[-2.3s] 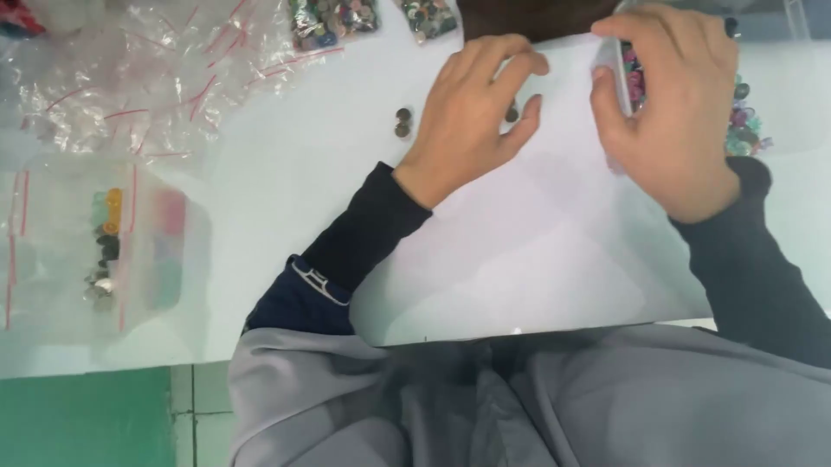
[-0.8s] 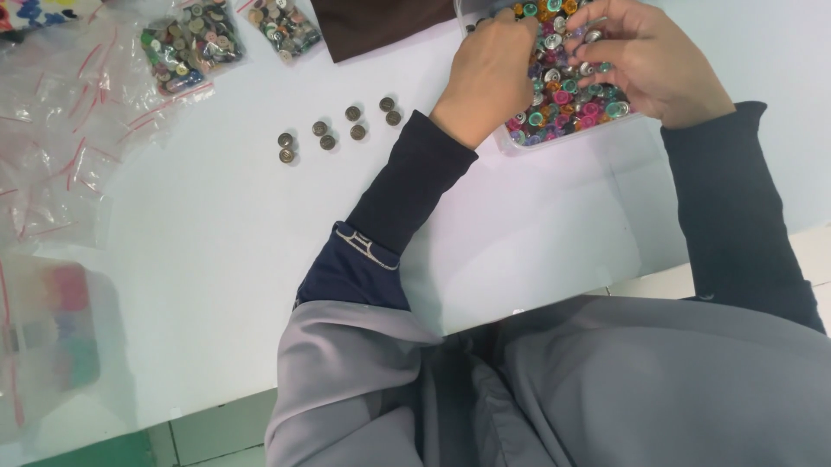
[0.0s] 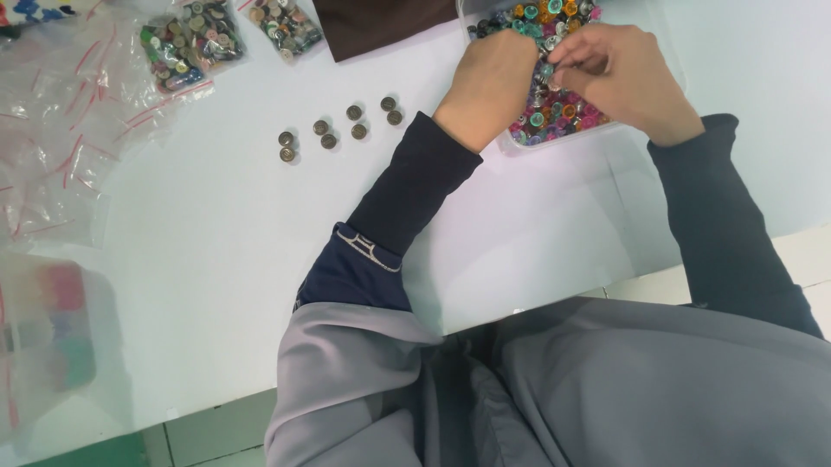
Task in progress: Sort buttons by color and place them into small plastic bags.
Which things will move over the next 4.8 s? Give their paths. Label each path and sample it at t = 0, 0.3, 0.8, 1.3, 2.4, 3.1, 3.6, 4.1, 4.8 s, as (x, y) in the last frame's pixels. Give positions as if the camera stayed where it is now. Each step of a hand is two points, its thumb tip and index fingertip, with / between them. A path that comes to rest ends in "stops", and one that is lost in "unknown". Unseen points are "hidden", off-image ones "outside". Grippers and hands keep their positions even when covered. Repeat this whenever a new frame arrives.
dark metal button: hidden hidden hidden (449, 38) (237, 164) stops
left hand: (499, 79)/(514, 89) (500, 79)/(514, 88) (511, 55)/(526, 61) (454, 50)/(458, 30) (234, 170)/(231, 169) (239, 172)/(232, 168) (181, 173)/(145, 153) (142, 196)/(108, 177) (117, 188)/(121, 186)
right hand: (557, 76)/(550, 65) (566, 57)/(555, 56) (575, 49)/(564, 62) (504, 10)/(491, 21) (225, 129)/(230, 143) (217, 138)/(220, 149) (168, 145)/(147, 122) (158, 164)/(108, 136) (157, 173)/(143, 173)

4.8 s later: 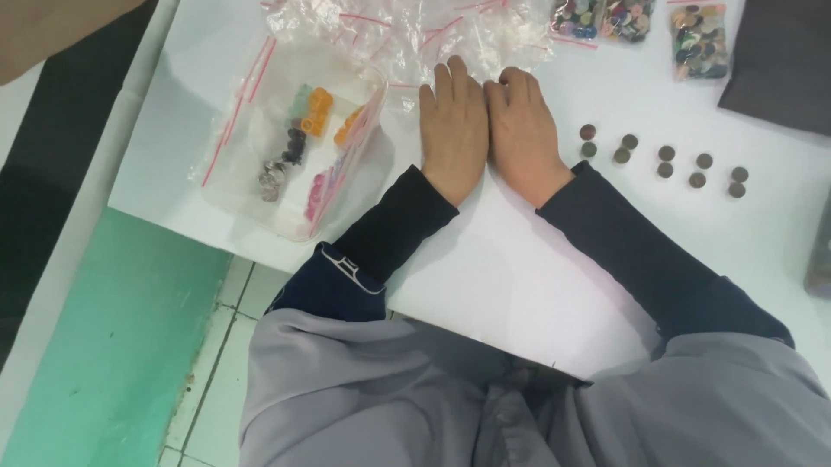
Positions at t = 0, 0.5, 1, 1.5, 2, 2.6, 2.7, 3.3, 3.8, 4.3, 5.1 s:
small clear zip bag: hidden hidden hidden (630, 94) (632, 70) (559, 175) (556, 177) (558, 166) (557, 161) (559, 160) (564, 160)
left hand: (465, 97)/(465, 96) (471, 110)/(471, 93) (519, 84)/(524, 45) (557, 140)/(583, 92) (563, 144)/(575, 132) (583, 124)/(627, 167) (582, 125)/(623, 168) (569, 116)/(611, 145) (580, 129)/(609, 141) (585, 132)/(611, 140) (585, 146)/(607, 138)
right hand: (500, 105)/(492, 99) (498, 110)/(496, 100) (504, 133)/(524, 80) (669, 84)/(678, 29) (662, 76)/(653, 90) (614, 154)/(605, 157) (610, 155)/(600, 154) (595, 149)/(607, 132) (608, 129)/(603, 129) (611, 131)/(603, 129) (610, 140)/(607, 142)

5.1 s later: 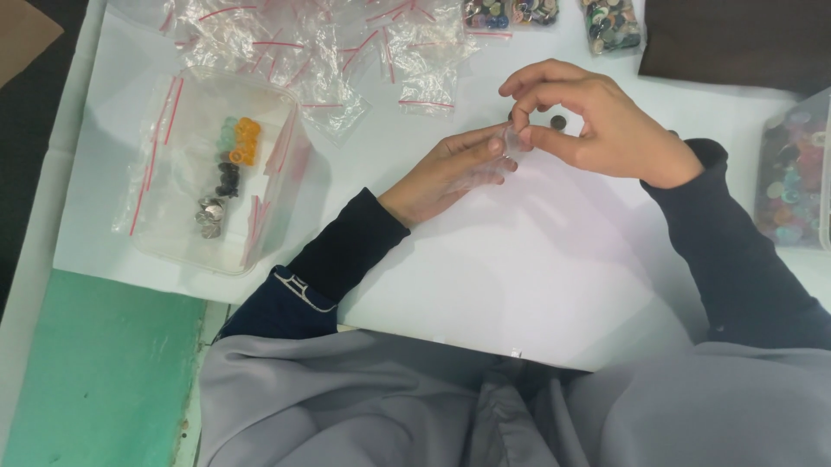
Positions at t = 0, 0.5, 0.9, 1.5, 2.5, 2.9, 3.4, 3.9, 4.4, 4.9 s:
small clear zip bag: (483, 158) (481, 160) (484, 151) (477, 154) (481, 153) (492, 156) (486, 147) (572, 156) (551, 141) (552, 139)
pair of dark metal buttons: (558, 123) (558, 123) (558, 123) (558, 123) (558, 123) (558, 123) (559, 129) (628, 90) hidden hidden
left hand: (498, 142)/(526, 129) (493, 133)/(528, 138) (479, 109)/(523, 113) (476, 112)/(519, 111) (471, 110)/(514, 116) (482, 126)/(515, 125) (467, 113)/(505, 103) (564, 123)/(603, 122) (537, 102)/(572, 91) (534, 101)/(574, 91)
right hand: (520, 132)/(517, 135) (517, 129)/(511, 130) (525, 136)/(525, 144) (521, 146)/(501, 138) (546, 70)/(536, 67) (513, 121)/(501, 119) (557, 130)/(541, 137) (613, 89)/(616, 75) (614, 113)/(609, 88) (591, 138)/(590, 137)

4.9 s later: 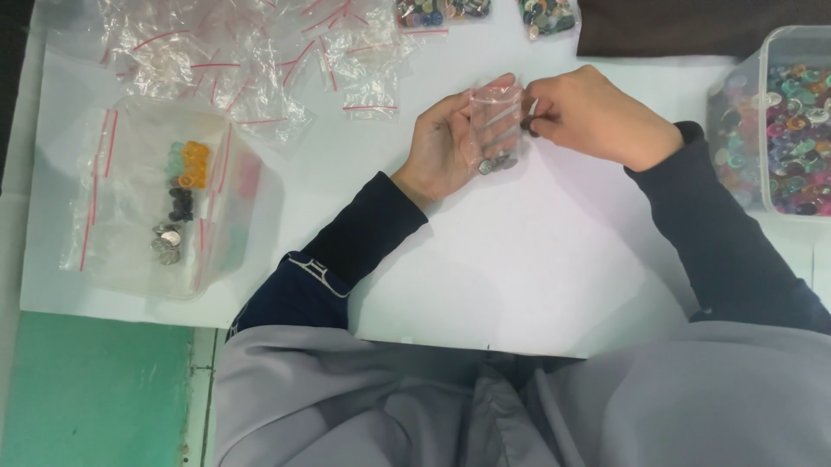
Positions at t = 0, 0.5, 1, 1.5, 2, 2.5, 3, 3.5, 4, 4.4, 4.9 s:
small clear zip bag: (496, 130) (504, 143) (493, 132) (506, 143) (502, 138) (502, 139) (507, 140) (474, 100) (511, 75) stops
pair of dark metal buttons: (574, 126) (574, 123) (575, 119) (542, 73) hidden hidden hidden hidden hidden hidden hidden
pair of dark metal buttons: (612, 126) (612, 126) (612, 126) (612, 126) (612, 126) (578, 78) hidden hidden hidden hidden hidden
left hand: (472, 94)/(511, 80) (491, 107)/(528, 105) (471, 92)/(509, 81) (488, 109)/(527, 99) (484, 105)/(521, 96) (484, 104)/(522, 97) (485, 107)/(524, 100) (430, 73)/(472, 52) (485, 96)/(488, 88) (493, 103)/(495, 80) (491, 101)/(491, 77)
right hand: (535, 125)/(535, 123) (510, 106)/(498, 105) (576, 130)/(566, 111) (537, 81)/(547, 69) (580, 83)/(584, 62) (563, 94)/(572, 78) (523, 97)/(517, 66) (485, 124)/(501, 128) (516, 93)/(519, 82) (506, 76)/(514, 77) (510, 96)/(508, 89)

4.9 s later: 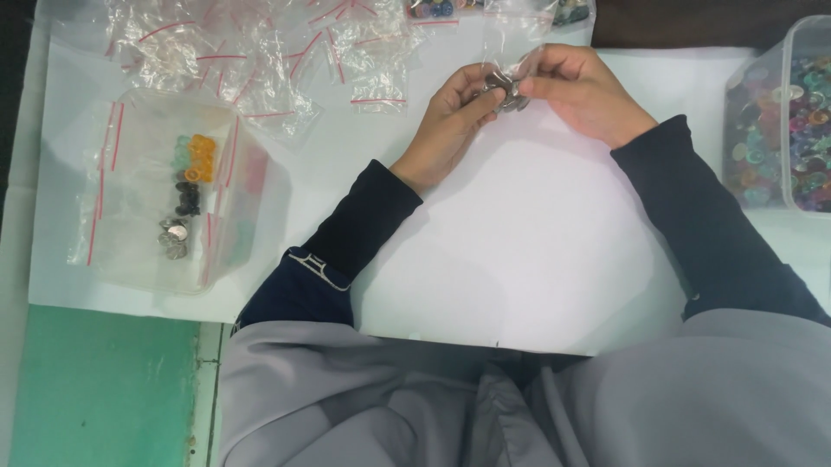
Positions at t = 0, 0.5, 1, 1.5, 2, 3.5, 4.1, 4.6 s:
small clear zip bag: (514, 62) (520, 66) (512, 66) (512, 71) (508, 70) (514, 70) (518, 75) (536, 65)
left hand: (498, 93)/(499, 68) (503, 96)/(509, 78) (497, 90)/(502, 75) (512, 106)/(510, 78) (513, 107)/(504, 83) (509, 103)/(505, 77) (500, 89)/(505, 75) (511, 101)/(496, 63)
right hand: (519, 87)/(516, 80) (527, 80)/(523, 83) (520, 93)/(512, 85) (525, 91)/(520, 92) (517, 90)/(511, 89) (525, 84)/(514, 80) (523, 81)/(536, 71) (526, 82)/(524, 68)

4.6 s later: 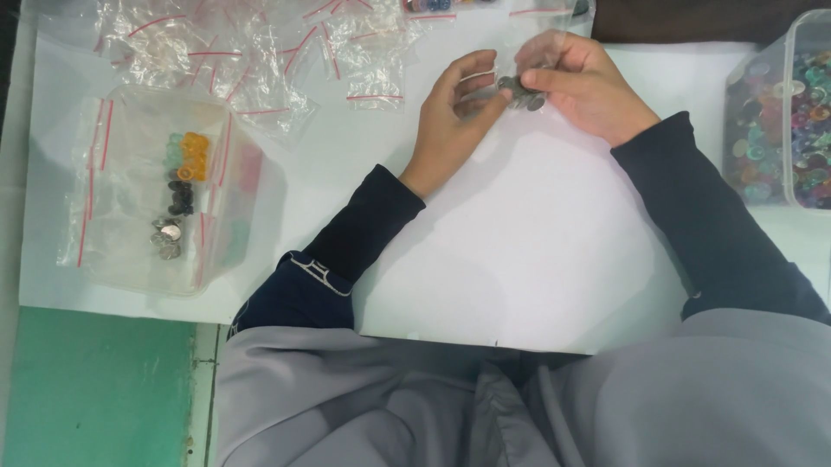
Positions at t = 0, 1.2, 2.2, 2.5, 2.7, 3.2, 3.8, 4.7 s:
small clear zip bag: (532, 60) (546, 63) (539, 60) (526, 64) (516, 62) (513, 80) (495, 98) (497, 123)
left hand: (507, 96)/(493, 58) (512, 108)/(511, 95) (504, 100)/(503, 84) (493, 81)/(498, 75) (485, 78)/(488, 80) (497, 88)/(495, 84) (487, 83)/(492, 87) (484, 93)/(477, 110)
right hand: (523, 77)/(521, 63) (519, 81)/(521, 79) (527, 77)/(515, 65) (524, 81)/(518, 63) (530, 69)/(525, 62) (515, 95)/(513, 69) (523, 89)/(524, 90) (526, 97)/(528, 101)

